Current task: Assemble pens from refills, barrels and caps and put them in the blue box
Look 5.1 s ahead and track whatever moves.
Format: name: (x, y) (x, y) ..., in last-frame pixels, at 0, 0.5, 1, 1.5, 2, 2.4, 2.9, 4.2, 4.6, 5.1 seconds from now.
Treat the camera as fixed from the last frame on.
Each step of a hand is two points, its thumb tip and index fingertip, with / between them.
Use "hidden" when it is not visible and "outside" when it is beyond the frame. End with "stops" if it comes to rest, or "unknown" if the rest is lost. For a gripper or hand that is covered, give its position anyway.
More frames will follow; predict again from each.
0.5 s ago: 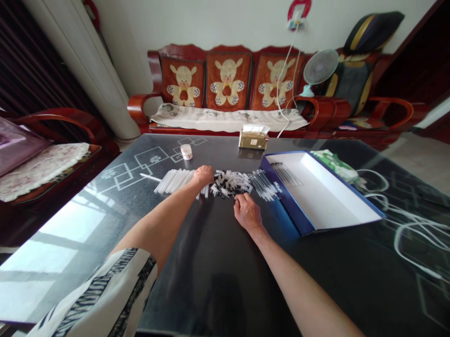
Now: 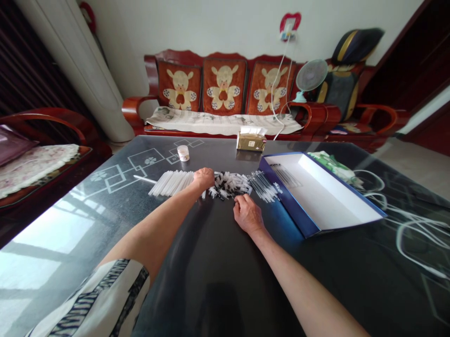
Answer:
translucent pen barrel: hidden (203, 179) (215, 214) (202, 206) (194, 202) (194, 203) (195, 203) (201, 200) stops
right hand: (238, 203)/(235, 202) (238, 204)/(235, 202) (239, 204)/(235, 202) (238, 203)/(235, 202) (237, 200)/(233, 198) (223, 201)/(221, 200) (256, 189)/(257, 190) (241, 182)/(237, 184) (231, 188)/(228, 186) (236, 184)/(236, 184)

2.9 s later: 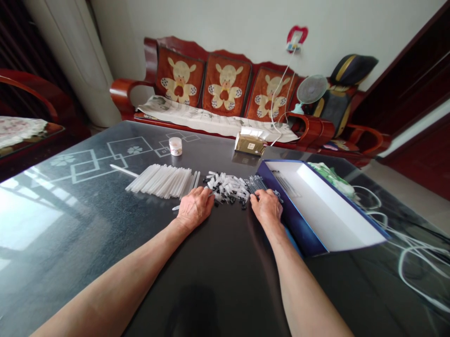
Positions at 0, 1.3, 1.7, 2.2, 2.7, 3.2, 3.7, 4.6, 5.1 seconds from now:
translucent pen barrel: (183, 205) (190, 202) (190, 203) (191, 203) (189, 205) (189, 199) stops
left hand: (213, 196)/(210, 195) (217, 197)/(214, 195) (217, 197)/(217, 196) (216, 196)/(220, 189) (212, 193)/(214, 187) (216, 195)/(217, 190) (216, 197)/(218, 192) (218, 196)/(218, 196) (220, 200)/(220, 200)
right hand: (253, 195)/(254, 196) (240, 186)/(235, 188) (228, 192)/(224, 189) (234, 187)/(234, 188) (217, 205)/(214, 204) (222, 195)/(221, 192) (221, 197)/(219, 193) (221, 199)/(221, 194) (224, 195)/(223, 204)

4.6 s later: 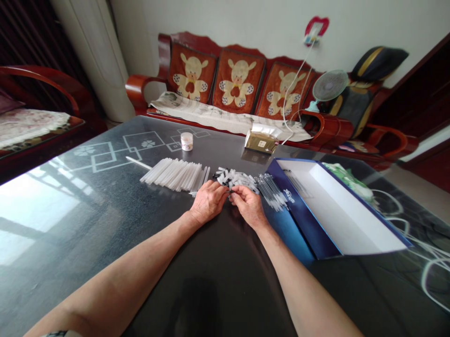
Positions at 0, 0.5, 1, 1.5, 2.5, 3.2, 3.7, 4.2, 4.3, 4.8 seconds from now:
left hand: (228, 192)/(227, 192) (231, 195)/(229, 196) (231, 196)/(229, 198) stops
right hand: (231, 194)/(232, 190) (235, 191)/(233, 199) (235, 191)/(234, 198) (236, 193)/(233, 195) (235, 194)/(232, 194) (239, 194)/(235, 200) (238, 192)/(236, 201) stops

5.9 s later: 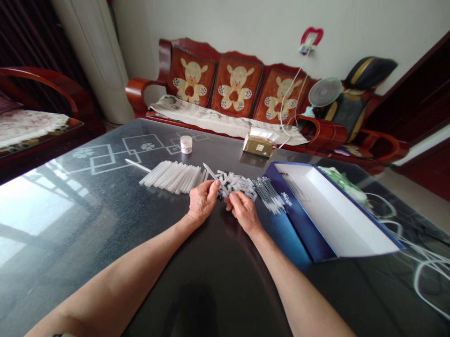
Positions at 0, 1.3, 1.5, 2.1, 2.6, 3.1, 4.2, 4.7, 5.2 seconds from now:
translucent pen barrel: (212, 174) (217, 188) (219, 188) (224, 191) (228, 192) (229, 192) (236, 194) (306, 181) (300, 191)
translucent pen cap: hidden (250, 194) (253, 187) (238, 189) (234, 191) (234, 192) hidden hidden hidden
left hand: (219, 182)/(219, 188) (222, 192)/(225, 187) (223, 193)/(226, 188) (228, 198)/(230, 190) (226, 197)/(225, 198) (223, 197)/(223, 199) (228, 199)/(230, 197) (225, 196)/(231, 187) (225, 204)/(227, 204)
right hand: (231, 194)/(227, 201) (249, 196)/(248, 195) (252, 191)/(250, 184) (241, 189)/(240, 187) (238, 190)/(236, 188) (236, 190)/(236, 189) (234, 198)/(231, 195) (315, 187)/(311, 186) (308, 189)/(306, 194)

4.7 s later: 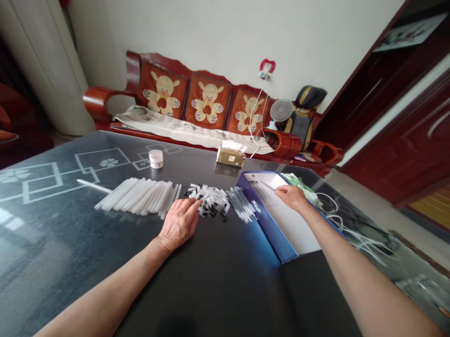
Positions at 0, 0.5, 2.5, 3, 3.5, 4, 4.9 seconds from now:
translucent pen barrel: (271, 188) (268, 197) hidden hidden hidden hidden hidden
translucent pen barrel: hidden hidden (185, 187) (205, 237) (190, 227) (191, 228) (186, 223)
left hand: (196, 212)/(202, 202) (198, 219)/(201, 219) (185, 188)/(186, 184) (198, 231)/(196, 228) (213, 231)/(212, 231) (221, 222)/(218, 221) (216, 212)/(213, 212)
right hand: (278, 193)/(275, 192) (274, 195)/(273, 199) (219, 217)/(213, 216) (219, 217)/(213, 216) (223, 215)/(216, 213) (242, 206)/(239, 202) (235, 200)/(236, 200)

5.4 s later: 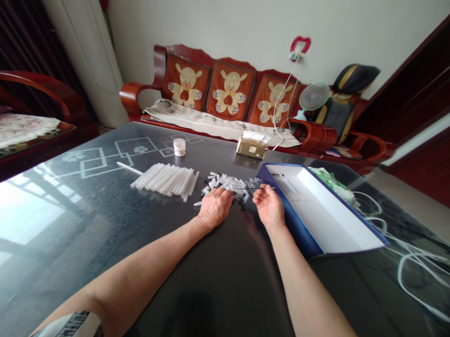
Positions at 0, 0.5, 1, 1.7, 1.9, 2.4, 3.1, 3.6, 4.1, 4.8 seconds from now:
thin pen refill: (259, 189) (251, 194) (242, 194) (237, 194) hidden hidden hidden hidden hidden hidden
small black pen tip: hidden hidden hidden hidden (244, 200) (241, 195) (237, 195) (236, 195) (237, 195) hidden
right hand: (267, 184)/(263, 186) (261, 188)/(256, 190) (252, 189)/(252, 188) (245, 195)/(241, 193) (248, 204)/(244, 202) (244, 199)/(242, 197) (239, 198)/(237, 196) (239, 197)/(236, 194) (240, 197)/(238, 196) (240, 192)/(240, 203)

